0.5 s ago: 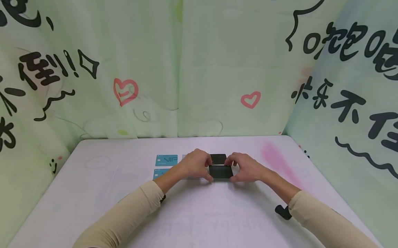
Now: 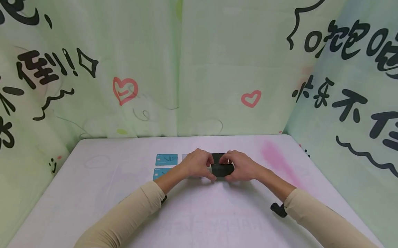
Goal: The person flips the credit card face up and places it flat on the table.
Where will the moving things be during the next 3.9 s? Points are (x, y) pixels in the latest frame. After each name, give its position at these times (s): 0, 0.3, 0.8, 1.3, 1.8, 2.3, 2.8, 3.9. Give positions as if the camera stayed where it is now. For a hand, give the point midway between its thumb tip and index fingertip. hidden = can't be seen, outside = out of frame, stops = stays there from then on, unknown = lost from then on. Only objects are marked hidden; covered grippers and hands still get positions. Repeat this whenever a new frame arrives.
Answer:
right hand: (228, 170) (226, 170) (225, 169) (226, 164) (227, 161) (227, 160) (228, 161) (231, 170)

